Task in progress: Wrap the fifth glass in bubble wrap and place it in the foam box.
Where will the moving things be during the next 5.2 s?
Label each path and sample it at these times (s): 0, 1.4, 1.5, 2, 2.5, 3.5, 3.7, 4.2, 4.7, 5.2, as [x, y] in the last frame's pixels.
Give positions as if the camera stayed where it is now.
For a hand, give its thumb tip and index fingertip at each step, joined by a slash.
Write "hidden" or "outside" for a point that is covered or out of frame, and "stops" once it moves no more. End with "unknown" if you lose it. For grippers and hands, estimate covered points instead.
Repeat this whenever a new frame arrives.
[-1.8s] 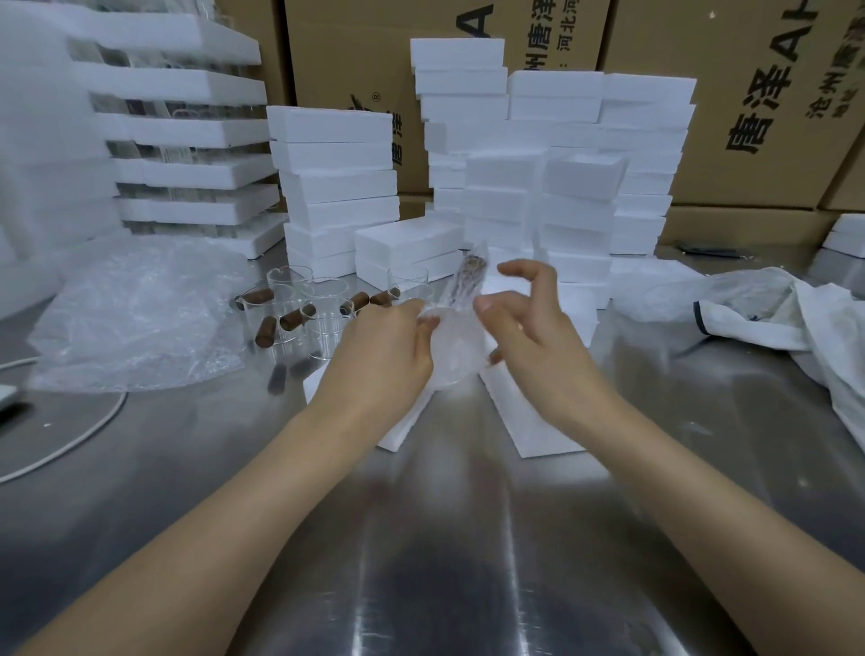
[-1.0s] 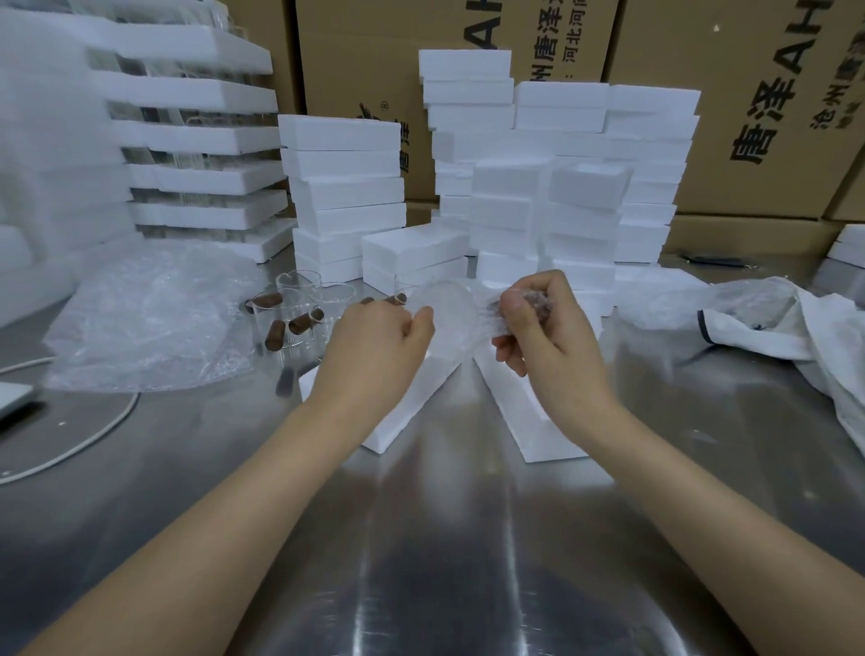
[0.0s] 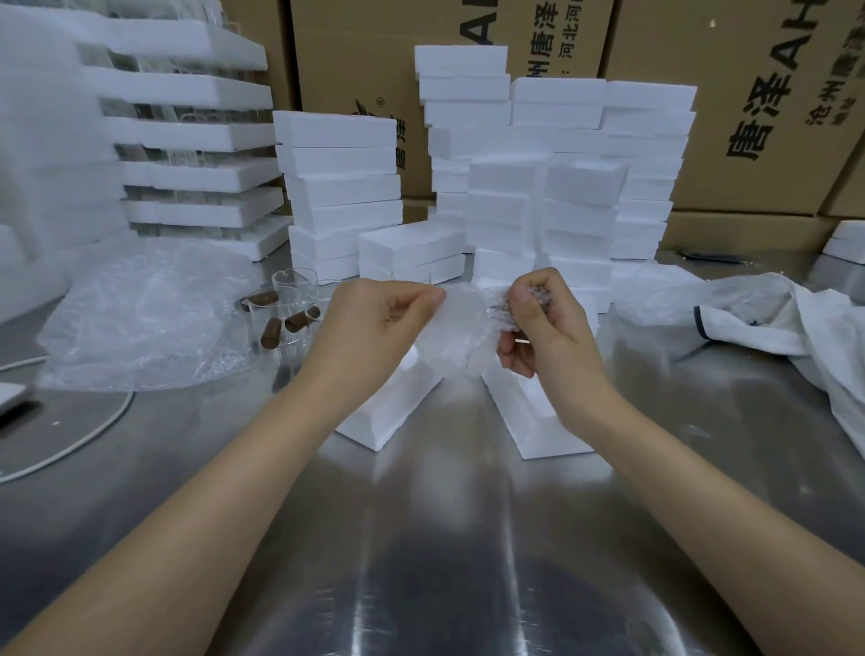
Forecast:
bubble-wrapped glass with wooden handle: [457, 329] [451, 363] [445, 353] [365, 319] [374, 343] [398, 349] [409, 355] [409, 346] stops
white foam box base: [378, 392] [378, 392] [378, 392] [378, 392] [395, 385] [411, 390] [414, 389] [427, 382] [452, 369] [453, 377]
white foam box lid: [543, 402] [543, 402] [543, 402] [543, 402] [543, 402] [543, 402] [543, 402] [577, 408] [595, 297] [486, 260]
left hand: [439, 290]/[441, 320] [463, 335]/[445, 330] [455, 328]/[433, 321] [364, 290]/[338, 288] [378, 322]/[356, 313] [436, 351]/[414, 318] [419, 355]/[425, 330] [397, 392]/[383, 308] [427, 353]/[401, 311] [394, 248]/[414, 273]
right hand: [510, 285]/[513, 309] [491, 296]/[492, 314] [506, 276]/[488, 297] [465, 380]/[443, 376] [458, 389]/[423, 365] [450, 378]/[445, 370] [453, 375]/[451, 370] [515, 341]/[517, 330] [607, 248]/[608, 198] [508, 296]/[575, 233]

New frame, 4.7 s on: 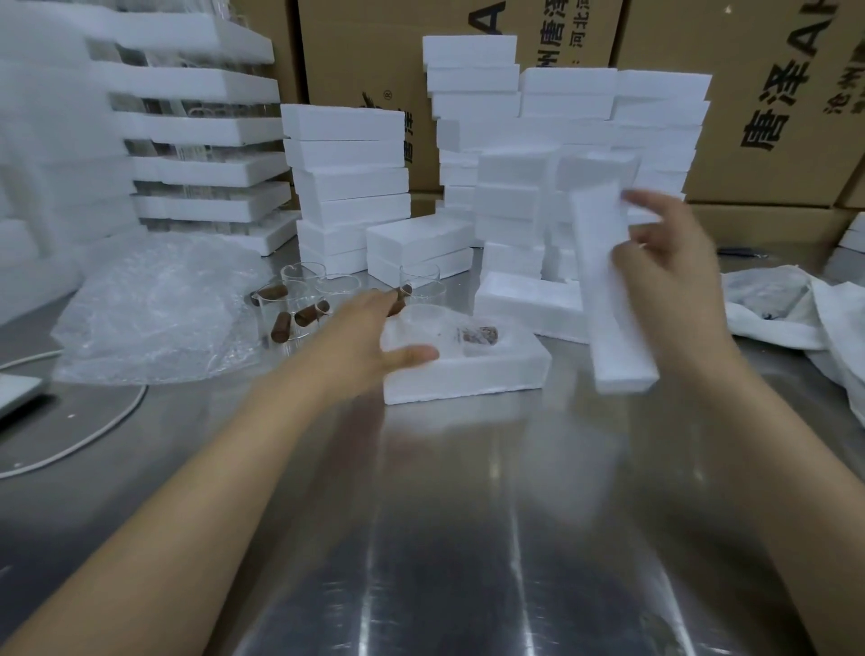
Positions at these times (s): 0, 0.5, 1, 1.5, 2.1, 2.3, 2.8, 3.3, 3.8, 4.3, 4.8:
white foam box base: [464, 363] [464, 371] [464, 371] [464, 371] [463, 374] [464, 372] [463, 370] [482, 367] [485, 356] [475, 361] [372, 210]
white foam box lid: [612, 288] [504, 249] [472, 307] [468, 317] [466, 321] [466, 320] [465, 317] [477, 305] [486, 300] [477, 306] [361, 169]
left hand: [438, 347]/[411, 305] [404, 241]/[424, 266] [395, 279]/[397, 300] [405, 292]/[401, 318] [399, 280]/[366, 342] [399, 293]/[374, 341] [384, 296]/[383, 343] [418, 288]/[426, 311] [420, 284]/[435, 309] [414, 294]/[427, 314] [336, 155]/[359, 178]
right hand: [622, 239]/[622, 189] [520, 289]/[587, 225] [545, 289]/[543, 307] [542, 302]/[540, 319] [539, 302]/[549, 325] [536, 305]/[533, 297] [534, 318]/[519, 295] [553, 294]/[533, 270] [568, 270]/[540, 255] [553, 284]/[532, 267] [512, 309]/[484, 299]

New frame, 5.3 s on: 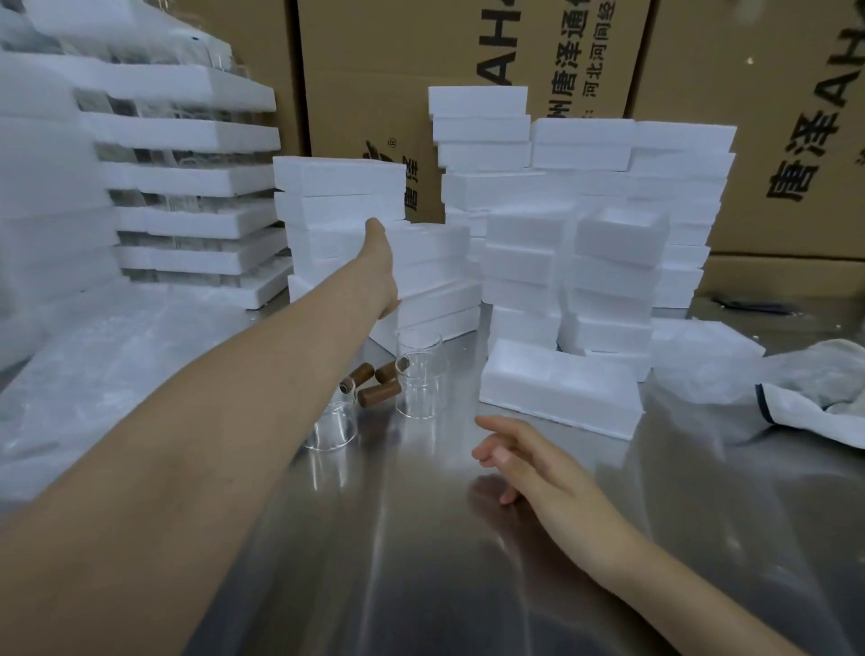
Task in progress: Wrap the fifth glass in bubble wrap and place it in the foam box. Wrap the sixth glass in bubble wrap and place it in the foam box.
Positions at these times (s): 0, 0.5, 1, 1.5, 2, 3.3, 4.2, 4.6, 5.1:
white foam box half: [561, 387] [561, 387] [562, 392] [539, 398] [542, 408] [574, 446] stops
glass cup with wooden handle: [331, 417] [331, 417] [331, 417] [331, 417] [333, 413] [452, 434] [465, 417] [460, 395] [454, 379]
left hand: [384, 215]/[395, 261] [378, 228]/[396, 260] [451, 459]/[468, 443] [407, 445]/[419, 416] [366, 415]/[367, 376] [463, 461]/[458, 388] [484, 455]/[446, 357] [476, 429]/[444, 346] [468, 415]/[439, 333]
right hand: [493, 447]/[473, 422] [492, 461]/[467, 434] [576, 439]/[573, 379] [578, 458]/[552, 419] [589, 425]/[573, 395] [509, 445]/[490, 404] [523, 421]/[496, 445] [503, 420]/[468, 437] [475, 399]/[454, 422]

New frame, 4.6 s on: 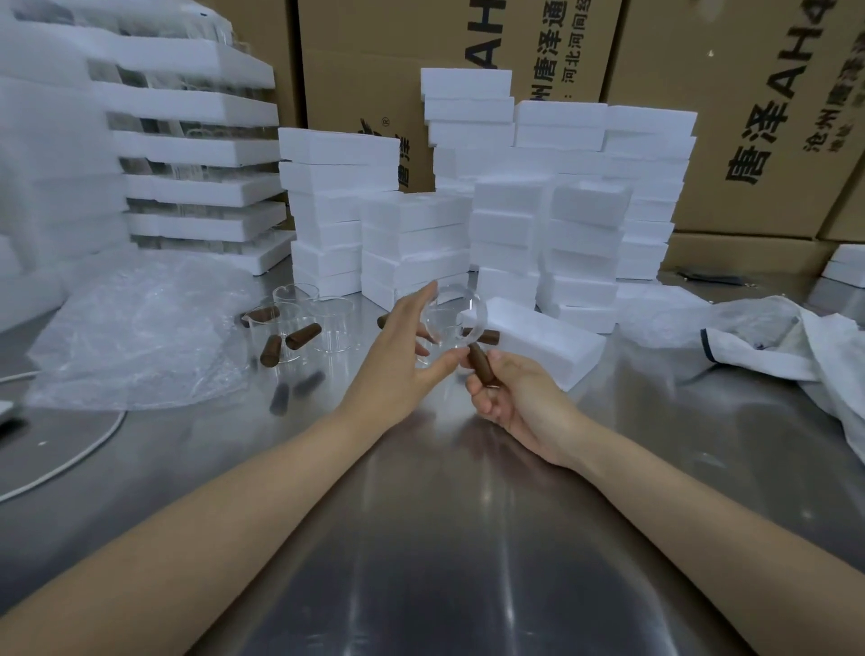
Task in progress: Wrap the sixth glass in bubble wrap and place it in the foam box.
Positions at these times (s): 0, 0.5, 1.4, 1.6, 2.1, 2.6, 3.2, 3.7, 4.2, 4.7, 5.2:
glass cup with wooden handle: [453, 317] [448, 307] [428, 306] [435, 297] [467, 302] [463, 313] [472, 317] [466, 324] [500, 314] [459, 343] [444, 351]
bubble wrap sheet: hidden hidden hidden hidden hidden hidden [168, 311] [169, 321] [379, 321] [358, 324] [379, 310]
left hand: [466, 351]/[439, 283] [458, 342]/[435, 273] [452, 322]/[414, 277] [456, 327]/[413, 264] [461, 335]/[448, 294] [472, 342]/[436, 311] [272, 281]/[273, 251] [194, 274]/[204, 295] [409, 332]/[414, 315] [414, 319]/[426, 301] [448, 353]/[484, 354]
right hand: [488, 348]/[458, 361] [464, 335]/[446, 352] [502, 319]/[500, 300] [458, 330]/[453, 309] [477, 319]/[472, 301] [460, 322]/[453, 317] [477, 321]/[471, 324] [465, 326]/[464, 325] [499, 311]/[515, 283] [436, 353]/[475, 327] [434, 383]/[448, 381]

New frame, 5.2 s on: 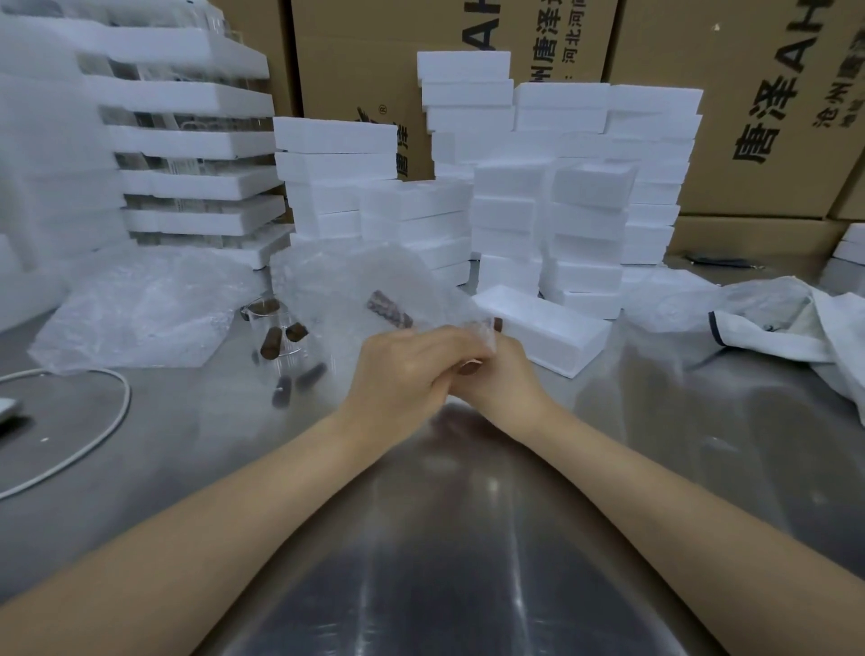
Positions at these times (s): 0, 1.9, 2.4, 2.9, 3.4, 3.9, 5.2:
glass cup with wooden handle: [446, 338] hidden hidden [448, 337] [426, 330] [442, 331] [451, 355]
bubble wrap sheet: [378, 298] hidden [478, 340] [480, 344] [457, 310] [462, 304] [458, 349]
left hand: [450, 339]/[486, 340] [465, 308]/[451, 276] [413, 303]/[413, 313] [460, 345]/[438, 309] [450, 329]/[444, 312] [457, 351]/[451, 323] [451, 324]/[460, 322]

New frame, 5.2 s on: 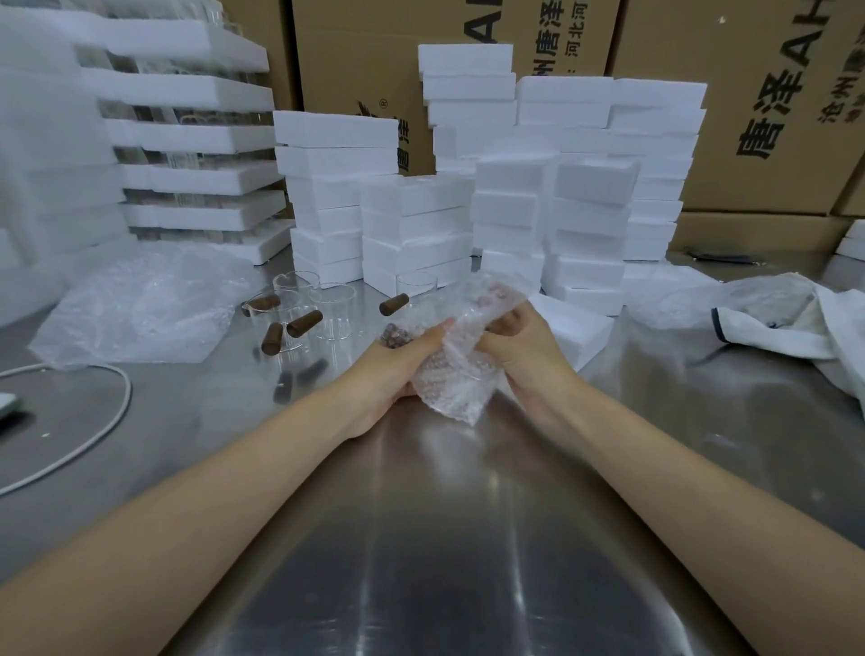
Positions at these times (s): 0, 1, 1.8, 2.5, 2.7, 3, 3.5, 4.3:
glass cup with wooden handle: [453, 352] [464, 368] [474, 371] [445, 324] [441, 324] [442, 348] [439, 355] [445, 359]
bubble wrap sheet: [459, 345] [468, 378] [478, 371] [445, 321] [441, 321] [445, 347] [439, 353] [445, 357]
left hand: [453, 320]/[462, 319] [479, 347]/[462, 364] [502, 384]/[473, 371] [413, 271]/[434, 321] [385, 266]/[435, 291] [404, 289]/[446, 313] [428, 326]/[433, 312] [471, 354]/[442, 355]
right hand: [453, 337]/[469, 298] [467, 357]/[443, 333] [473, 328]/[450, 325] [458, 328]/[426, 335] [455, 329]/[422, 325] [478, 331]/[470, 309] [474, 349]/[465, 332] [455, 368]/[455, 355]

